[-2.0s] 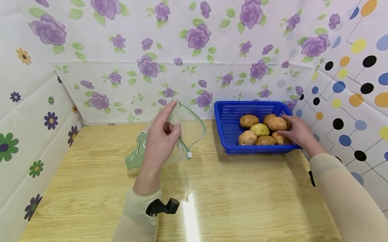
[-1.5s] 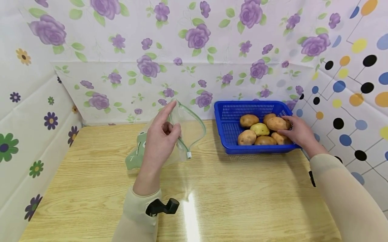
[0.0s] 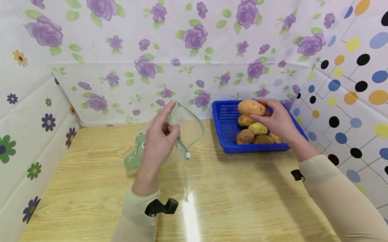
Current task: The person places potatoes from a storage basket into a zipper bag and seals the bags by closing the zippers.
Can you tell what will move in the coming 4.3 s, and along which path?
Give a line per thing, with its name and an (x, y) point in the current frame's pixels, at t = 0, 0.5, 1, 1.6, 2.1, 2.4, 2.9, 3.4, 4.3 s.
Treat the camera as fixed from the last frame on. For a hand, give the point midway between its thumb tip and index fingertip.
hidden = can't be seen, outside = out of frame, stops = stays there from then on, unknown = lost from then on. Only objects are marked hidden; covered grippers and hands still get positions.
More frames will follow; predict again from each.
oblong tan potato: (252, 108) (238, 109) (222, 112) (198, 123) (188, 126) (167, 159) stops
right hand: (249, 108) (237, 109) (221, 112) (198, 121) (187, 124) (189, 122) (203, 118) (220, 116) (251, 116)

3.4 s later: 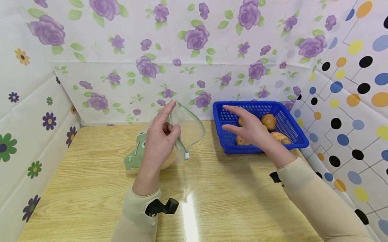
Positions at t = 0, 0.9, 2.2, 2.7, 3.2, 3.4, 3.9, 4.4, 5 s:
right hand: (221, 117) (252, 116) (258, 124) (257, 125) (255, 127) (254, 127) (254, 128) (254, 128) (255, 124)

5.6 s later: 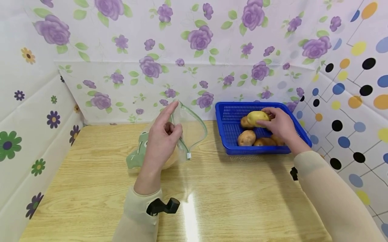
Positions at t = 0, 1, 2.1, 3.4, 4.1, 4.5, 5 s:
yellow potato: (258, 118) (236, 113) (204, 119) (174, 159) stops
right hand: (255, 116) (234, 111) (203, 116) (201, 120) (226, 117) (236, 120) (243, 124)

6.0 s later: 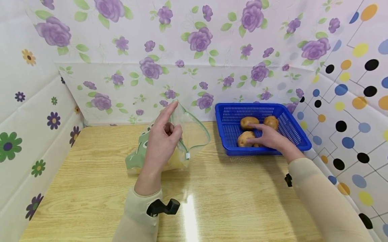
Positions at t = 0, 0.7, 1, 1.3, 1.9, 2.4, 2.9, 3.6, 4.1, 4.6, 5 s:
round light tan potato: (246, 140) (246, 140) (246, 140) (246, 140) (247, 139) (248, 132) (246, 123) (234, 116) (221, 116) (205, 122) (194, 128)
right hand: (243, 133) (242, 135) (242, 136) (243, 136) (243, 135) (245, 128) (244, 119) (235, 113) (222, 114) (206, 119) (196, 125)

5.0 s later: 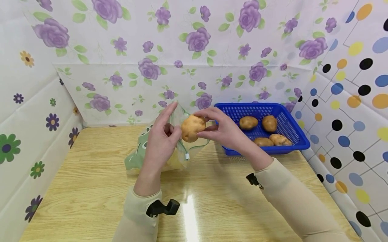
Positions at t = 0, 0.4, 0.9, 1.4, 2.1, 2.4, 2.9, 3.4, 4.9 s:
clear and green zipper bag: (173, 141) (173, 141) (172, 142) (172, 140) (173, 134) (171, 131) (180, 134) (185, 139) (187, 138)
yellow potato: (173, 160) (173, 160) (173, 160) (173, 160) (176, 151) (175, 147) (185, 152) (193, 159) (193, 158)
round light tan potato: (193, 128) (187, 132) (188, 141) (188, 141) (181, 128) (174, 125) (192, 144) (200, 152) (202, 153)
left hand: (176, 115) (176, 115) (175, 115) (174, 113) (160, 107) (153, 100) (166, 105) (181, 112) (183, 113)
right hand: (195, 125) (187, 128) (189, 130) (200, 124) (199, 116) (199, 110) (209, 114) (215, 122) (244, 119)

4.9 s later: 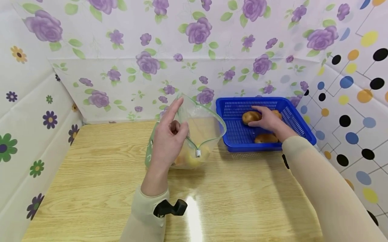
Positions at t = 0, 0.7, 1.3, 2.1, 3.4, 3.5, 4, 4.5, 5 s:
smooth brown potato: (252, 118) (251, 117) (249, 118) (248, 117) (239, 106) (238, 106) (225, 113) (210, 122) (201, 135)
right hand: (247, 115) (248, 116) (247, 118) (245, 116) (237, 105) (236, 105) (224, 112) (209, 121) (204, 121)

